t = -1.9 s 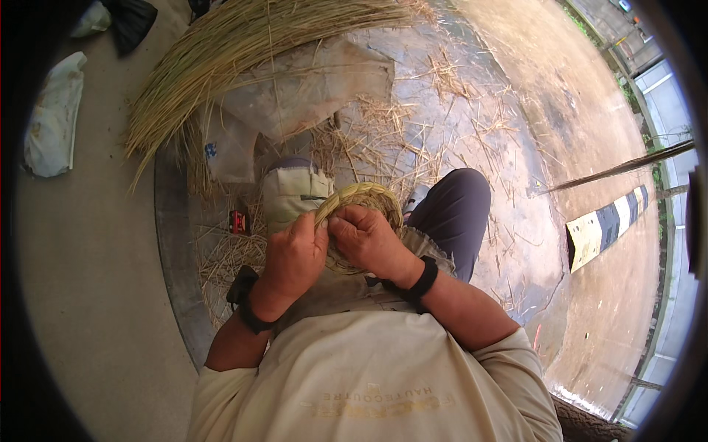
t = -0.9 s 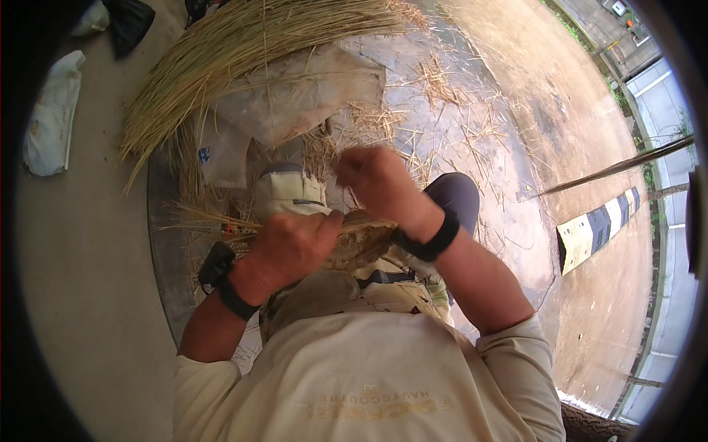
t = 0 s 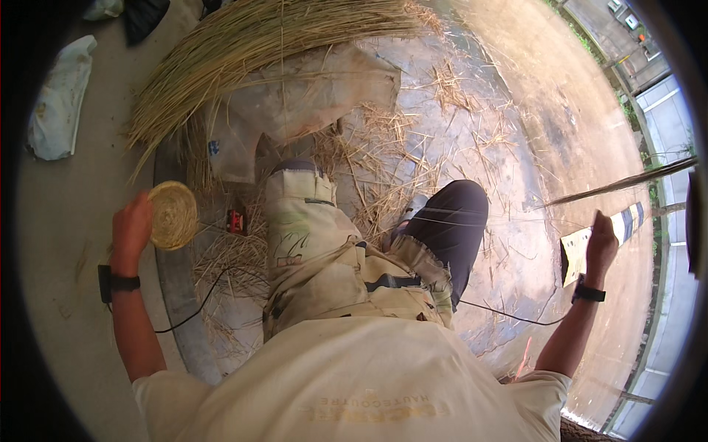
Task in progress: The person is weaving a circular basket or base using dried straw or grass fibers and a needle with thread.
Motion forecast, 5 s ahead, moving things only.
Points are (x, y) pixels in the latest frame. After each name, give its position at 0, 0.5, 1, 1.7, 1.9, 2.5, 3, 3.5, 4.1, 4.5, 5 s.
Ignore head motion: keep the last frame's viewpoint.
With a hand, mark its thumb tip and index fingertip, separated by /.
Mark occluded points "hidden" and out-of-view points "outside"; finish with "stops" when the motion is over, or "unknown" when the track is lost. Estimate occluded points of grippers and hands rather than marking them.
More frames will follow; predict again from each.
round woven straw basket: (170, 215) (322, 254) (348, 259) (347, 258) (351, 258) (347, 246) (330, 227) (350, 226) (358, 214) (353, 213) (369, 254)
metal needle with thread: hidden hidden hidden (415, 175) (427, 150) (293, 311) (457, 189) (333, 240) (331, 231) (331, 225) hidden
left hand: (146, 203)/(145, 201) (285, 229)/(291, 210) (322, 230)/(342, 210) (305, 243)/(314, 215) (311, 242)/(316, 219) (312, 240)/(317, 215) (290, 215)/(288, 209) (307, 222)/(304, 215) (316, 225)/(311, 217) (313, 218)/(308, 201) (340, 235)/(347, 223)
right hand: (598, 216)/(597, 216) (448, 216)/(437, 189) (395, 235)/(388, 235) (414, 175)/(400, 194) (427, 159)/(410, 171) (305, 319)/(296, 314) (453, 228)/(449, 209) (345, 261)/(343, 252) (333, 243)/(334, 240) (339, 247)/(342, 254) (351, 197)/(361, 198)

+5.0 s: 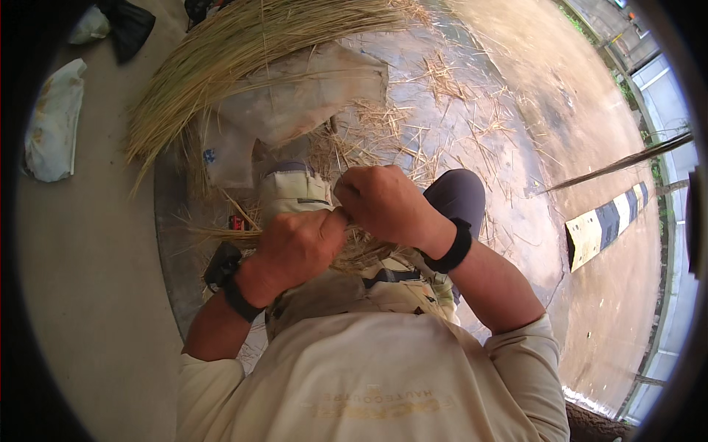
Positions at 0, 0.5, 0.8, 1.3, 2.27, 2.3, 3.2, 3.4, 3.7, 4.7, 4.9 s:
round woven straw basket: (360, 250) (303, 212) (184, 212) (169, 242) (303, 247) (305, 248) (313, 235) stops
metal needle with thread: hidden hidden hidden hidden (563, 97) (558, 93) (502, 79) (503, 79) (437, 75) hidden hidden
left hand: (333, 232)/(339, 220) (270, 202)/(272, 190) (157, 204)/(155, 201) (147, 230)/(144, 233) (293, 220)/(300, 197) (293, 221)/(300, 197) (455, 211)/(458, 188) (454, 213)/(455, 196) (454, 226)/(457, 207) (454, 257)/(455, 240) (456, 256)/(455, 237)
right hand: (341, 194)/(352, 194) (494, 126)/(452, 105) (611, 178)/(601, 163) (623, 207)/(620, 200) (555, 109)/(544, 100) (548, 106)/(538, 97) (491, 84)/(479, 77) (489, 84)/(477, 77) (443, 85)/(446, 72) (441, 125)/(443, 113) (487, 107)/(477, 101)

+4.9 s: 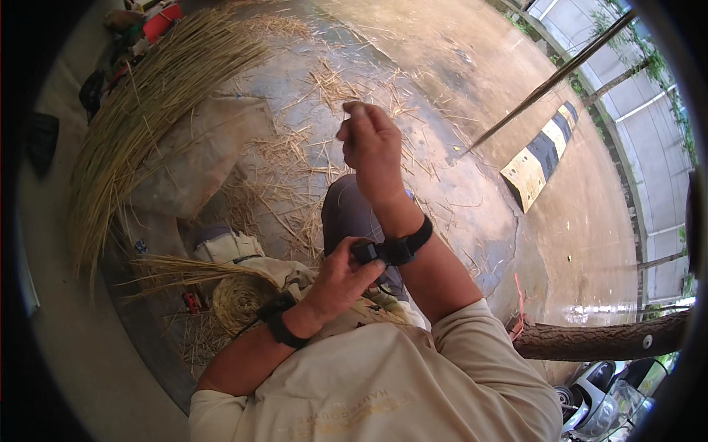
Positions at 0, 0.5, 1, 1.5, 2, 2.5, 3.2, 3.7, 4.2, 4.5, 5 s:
round woven straw basket: (240, 301) (249, 307) (247, 309) (261, 308) (276, 304) (282, 305) (274, 289) (222, 277) (215, 272) (244, 272) (249, 268)
metal needle with thread: hidden (404, 126) (265, 244) (245, 242) (260, 245) (276, 247) (256, 375) (253, 342) (251, 307) (251, 286) (245, 276)
left hand: (379, 264)/(373, 245) (251, 282)/(244, 242) (227, 293)/(222, 277) (235, 295)/(229, 279) (259, 282)/(256, 260) (255, 295)/(252, 275) (251, 289)/(249, 268) (194, 272)/(190, 275) (187, 270)/(183, 268) (217, 274)/(213, 265) (224, 273)/(217, 265)
right hand: (352, 112)/(342, 110) (397, 152)/(380, 149) (285, 250)/(275, 254) (261, 250)/(259, 258) (284, 205)/(276, 230) (288, 266)/(299, 264) (274, 363)/(261, 357) (429, 163)/(417, 150) (340, 284)/(326, 271) (266, 295)/(265, 287) (268, 295)/(269, 289)

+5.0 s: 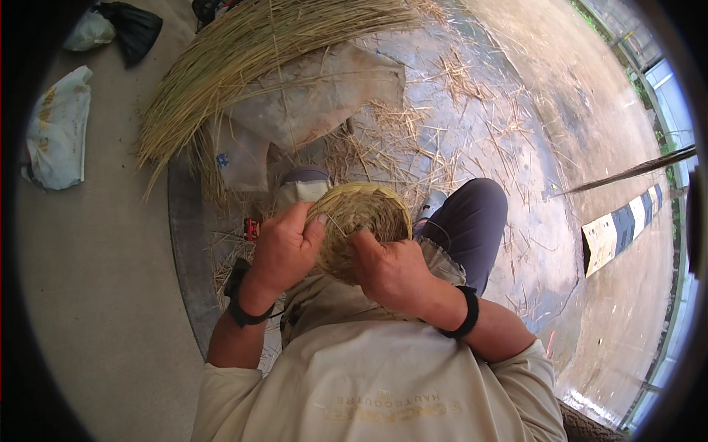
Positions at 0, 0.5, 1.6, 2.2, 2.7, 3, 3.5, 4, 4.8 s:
round woven straw basket: (358, 224) (358, 219) (254, 220) (299, 261) (367, 269) (370, 270) (372, 271) (377, 252) (350, 228)
metal needle with thread: (341, 229) (338, 227) (488, 213) (463, 215) (442, 216) (429, 216) (444, 169) (326, 339) (348, 279)
left hand: (321, 218)/(316, 208) (322, 222)/(316, 205) (221, 210)/(219, 194) (269, 237)/(274, 215) (350, 238)/(368, 214) (355, 238)/(372, 217) (338, 250)/(344, 226) (341, 250)/(346, 219) (314, 211)/(311, 201)
right hand: (357, 257)/(360, 251) (349, 253)/(358, 249) (509, 234)/(508, 221) (560, 209)/(555, 198) (426, 252)/(421, 254) (446, 171)/(422, 188) (442, 184)/(424, 200) (335, 332)/(325, 323) (486, 245)/(480, 228)

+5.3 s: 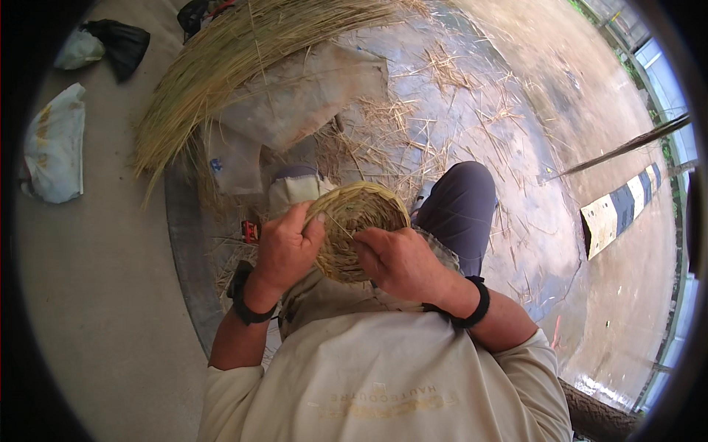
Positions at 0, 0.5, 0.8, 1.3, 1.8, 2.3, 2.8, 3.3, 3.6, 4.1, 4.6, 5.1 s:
round woven straw basket: (354, 224) (367, 207) (371, 206) (381, 243) (283, 205) (201, 222) (352, 261) (355, 264) (353, 264) (360, 264) (352, 245) (275, 212)
metal needle with thread: (347, 233) hidden hidden hidden hidden hidden (368, 200) hidden hidden hidden (317, 334) (606, 175)
left hand: (320, 216)/(316, 204) (330, 223)/(324, 208) (332, 222)/(331, 200) (351, 234)/(358, 220) (247, 195)/(246, 179) (174, 218)/(172, 209) (320, 236)/(333, 208) (329, 239)/(341, 216) (321, 244)/(329, 215) (327, 243)/(334, 221) (319, 240)/(318, 222) (239, 208)/(237, 211)
right hand: (361, 251)/(360, 246) (341, 226)/(348, 229) (348, 234)/(356, 239) (365, 164)/(372, 174) (531, 174)/(498, 130) (626, 198)/(629, 186) (383, 212)/(372, 218) (415, 147)/(390, 159) (383, 219)/(400, 229) (342, 171)/(324, 169) (324, 329)/(305, 321) (609, 200)/(604, 185)

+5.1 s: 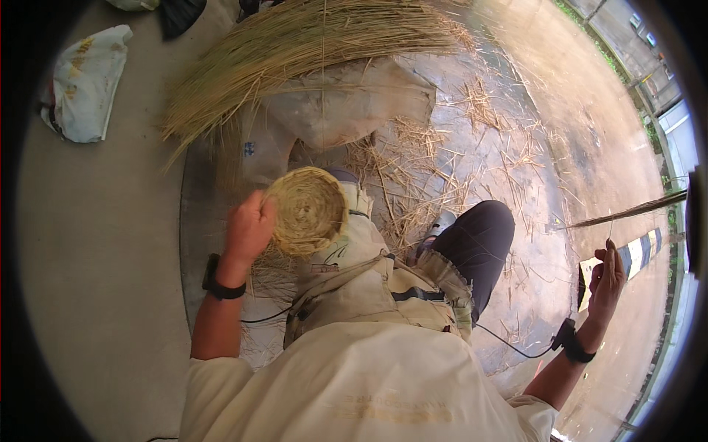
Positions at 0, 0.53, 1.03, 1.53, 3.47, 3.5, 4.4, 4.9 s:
round woven straw basket: (306, 211) (377, 239) (389, 236) (400, 225) (258, 216) (250, 215) (395, 277) (394, 278)
metal needle with thread: (611, 230) (370, 253) (369, 248) hidden hidden hidden hidden (405, 232)
left hand: (271, 200)/(267, 202) (341, 228)/(338, 217) (351, 230)/(347, 220) (358, 237)/(355, 228) (234, 208)/(229, 208) (226, 207)/(222, 207) (377, 242)/(397, 221) (372, 248)/(391, 223)
right hand: (610, 252)/(607, 239) (383, 267)/(381, 258) (378, 269)/(379, 258) (371, 247)/(374, 247) (608, 249)/(605, 252) (618, 255)/(614, 257) (463, 238)/(449, 246) (409, 244)/(406, 228)

